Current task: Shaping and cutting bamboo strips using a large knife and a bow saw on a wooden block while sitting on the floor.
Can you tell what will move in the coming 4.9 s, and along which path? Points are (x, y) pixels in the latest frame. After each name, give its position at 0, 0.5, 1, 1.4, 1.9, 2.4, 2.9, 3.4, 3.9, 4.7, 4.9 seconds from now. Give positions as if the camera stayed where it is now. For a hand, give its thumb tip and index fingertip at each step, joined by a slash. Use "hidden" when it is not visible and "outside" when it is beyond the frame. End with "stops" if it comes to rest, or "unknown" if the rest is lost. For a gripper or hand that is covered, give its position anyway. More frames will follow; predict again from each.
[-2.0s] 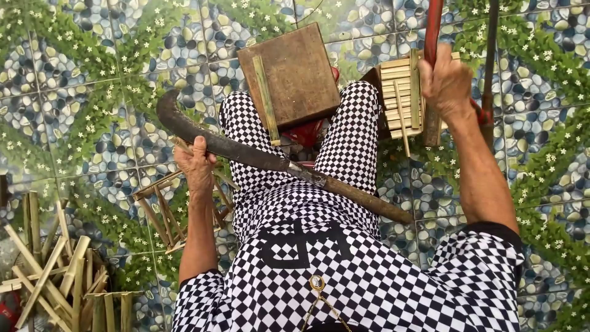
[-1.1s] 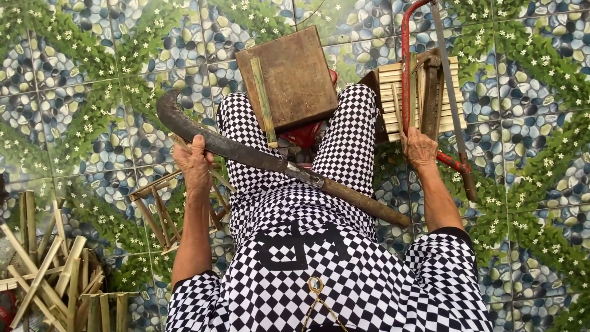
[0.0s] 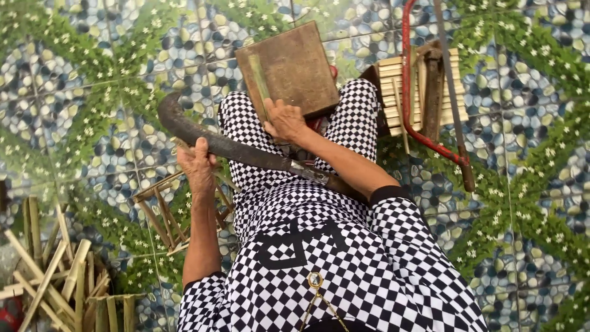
large curved knife: (283, 164) (284, 167) (286, 164) (290, 157) (300, 134) (302, 100) (286, 104) (284, 107) stops
wide green bamboo strip: (262, 90) (337, 65) (389, 95) (389, 89) (389, 103) stops
thin bamboo strip: (205, 164) (208, 163) (207, 160) (212, 150) (227, 104) (229, 63) (218, 89) stops
left hand: (199, 134)/(197, 139) (201, 133)/(201, 135) (203, 128)/(203, 135) (211, 119)/(208, 122) (242, 75)/(237, 70) (234, 61)/(239, 62) (230, 69)/(235, 71) (232, 70)/(234, 71) (235, 72)/(235, 72) (226, 85)/(228, 89) (222, 81)/(225, 88)
right hand: (266, 123)/(270, 104) (336, 95)/(346, 85) (385, 117)/(398, 107) (392, 102)/(396, 100) (313, 159)/(316, 146) (306, 128)/(304, 116) (292, 128)/(290, 116) (289, 130)/(288, 118) (290, 132)/(290, 123) (289, 123)/(296, 121) (288, 125)/(296, 123)

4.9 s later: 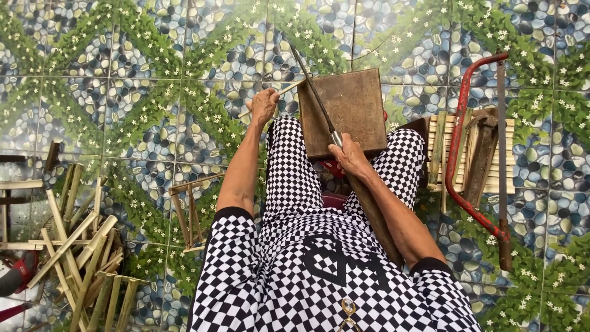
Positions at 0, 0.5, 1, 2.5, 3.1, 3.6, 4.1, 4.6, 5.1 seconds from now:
large curved knife: (332, 130) (335, 128) (334, 129) (353, 150) (308, 123) (308, 107) (311, 106) (318, 103) (324, 102)
thin bamboo strip: (271, 99) (271, 96) (273, 96) (249, 88) (249, 88) (249, 88) (249, 88) (249, 88) hidden
left hand: (278, 92)/(279, 99) (279, 89)/(279, 93) (281, 90)/(281, 94) (391, 252)/(408, 255) (391, 319)/(396, 318) (285, 285)/(293, 285) (276, 301)/(285, 303) (265, 324)/(275, 329) outside
right hand: (330, 145)/(337, 145) (330, 144)/(338, 147) (330, 141)/(338, 146) (356, 169)/(365, 159) (326, 134)/(332, 127) (319, 121)/(330, 115) (320, 120)/(331, 108) (321, 116)/(333, 110) (323, 115)/(333, 110)

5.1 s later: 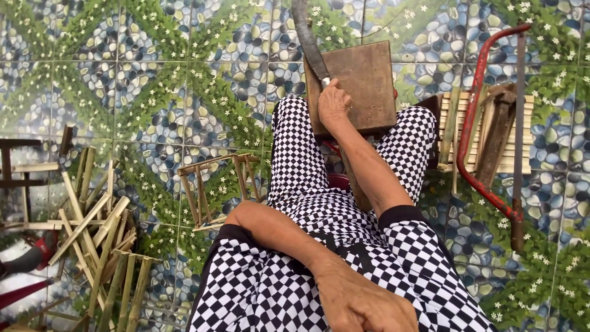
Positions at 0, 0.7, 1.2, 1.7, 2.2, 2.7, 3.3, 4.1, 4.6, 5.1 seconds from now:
claw hammer: (496, 134) (496, 134) (496, 134) (496, 132) (500, 137) (504, 133) (520, 123) (385, 73) (365, 82) (369, 86)
left hand: (371, 330)/outside (392, 302)/(403, 320) (372, 192)/(380, 189) (374, 200)/(379, 198) (374, 202)/(379, 200) (369, 204)/(375, 202) (370, 206)/(375, 204) (367, 195)/(372, 193) (362, 193)/(368, 191) (363, 187)/(365, 188)
right hand: (325, 94)/(336, 89) (321, 103)/(342, 101) (499, 167)/(501, 169) (467, 174)/(487, 175) (477, 176)/(498, 175) (484, 172)/(495, 173) (488, 160)/(491, 164) (389, 110)/(407, 106) (363, 126)/(381, 117) (348, 138)/(360, 129)

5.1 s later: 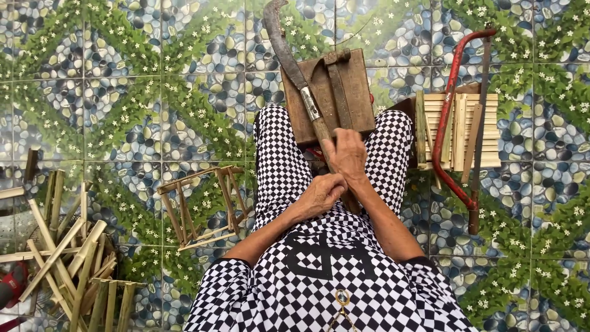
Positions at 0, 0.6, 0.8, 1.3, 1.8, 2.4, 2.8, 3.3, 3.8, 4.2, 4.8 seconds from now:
large curved knife: (304, 89) (299, 84) (297, 79) (337, 98) (352, 106) (349, 114) (349, 112) (351, 113) (350, 114) (353, 116) (356, 118)
thin bamboo strip: hidden hidden (250, 45) (264, 48) (280, 56) (283, 69) (285, 67) (286, 69) (284, 69) (286, 72) (291, 63)
left hand: (343, 189)/(345, 189) (293, 147)/(298, 142) (247, 104)/(246, 93) (262, 55)/(259, 48) (277, 55)/(276, 63) (283, 70)/(280, 76) (285, 68)/(283, 74) (285, 70)/(283, 73) (283, 68)/(280, 74) (285, 71)/(284, 72) (288, 65)/(282, 73)
right hand: (324, 141)/(335, 132) (314, 141)/(324, 127) (318, 141)/(325, 123) (354, 169)/(352, 152) (359, 176)/(357, 157) (350, 178)/(356, 169) (350, 151)/(358, 145) (354, 151)/(361, 146) (352, 150)/(358, 147) (357, 150)/(362, 147) (357, 161)/(367, 148)

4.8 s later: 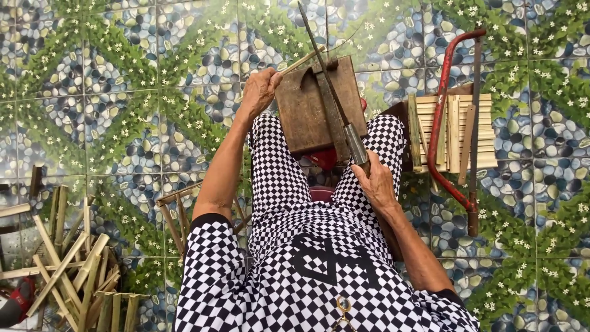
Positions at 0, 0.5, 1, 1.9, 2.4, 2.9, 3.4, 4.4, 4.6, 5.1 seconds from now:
large curved knife: (347, 124) (356, 136) (366, 141) (369, 141) (444, 128) (421, 123) (421, 120) stops
thin bamboo strip: (284, 72) (284, 72) (297, 81) (273, 81) (259, 102) (262, 116) (265, 121) (273, 116) (277, 114) (283, 115)
left hand: (281, 73)/(276, 81) (292, 70)/(283, 78) (303, 80)/(291, 90) (284, 80)/(275, 83) (266, 101)/(257, 108) (273, 115)/(265, 118) (273, 121)/(266, 123) (280, 114)/(276, 118) (285, 114)/(281, 115) (289, 116)/(285, 115)
right hand: (352, 165)/(363, 152) (356, 180)/(366, 164) (366, 189)/(381, 174) (366, 193)/(376, 176) (422, 174)/(447, 161) (409, 163)/(426, 150) (407, 156)/(424, 147) (443, 191)/(453, 187) (453, 190)/(462, 188) (447, 184)/(463, 182)

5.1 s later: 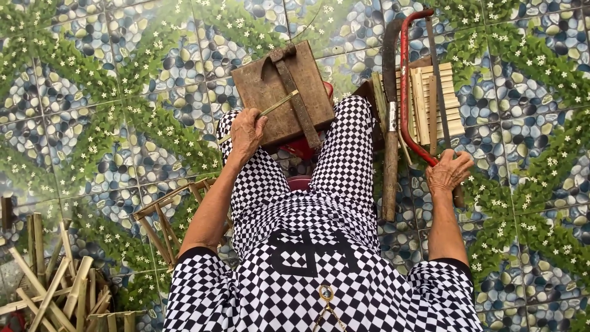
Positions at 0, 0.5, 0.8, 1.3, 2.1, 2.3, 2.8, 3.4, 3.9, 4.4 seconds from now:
red bow saw: (404, 85) (398, 86) (396, 84) (445, 83) (349, 80) (341, 82) (348, 85) (344, 83) (333, 78) (322, 75)
claw hammer: (293, 92) (293, 92) (293, 92) (293, 92) (293, 92) (293, 92) (298, 99) (298, 101) (289, 89) (283, 78)
thin bamboo strip: (258, 117) (256, 118) (257, 115) (257, 97) (271, 90) (268, 87) (281, 92) (289, 94) (275, 88) (268, 84)
left hand: (265, 117)/(260, 117) (264, 117)/(259, 116) (262, 117)/(259, 114) (258, 96)/(257, 100) (270, 90)/(267, 93) (270, 86)/(263, 90) (291, 109)/(299, 81) (297, 113)/(296, 88) (280, 95)/(269, 82) (277, 87)/(266, 81)
right hand: (429, 162)/(445, 159) (438, 171)/(455, 166) (440, 172)/(452, 171) (446, 147)/(446, 155) (334, 144)/(342, 137) (332, 147)/(341, 140) (349, 155)/(359, 147) (351, 159)/(361, 151) (348, 159)/(357, 152) (338, 165)/(347, 156)

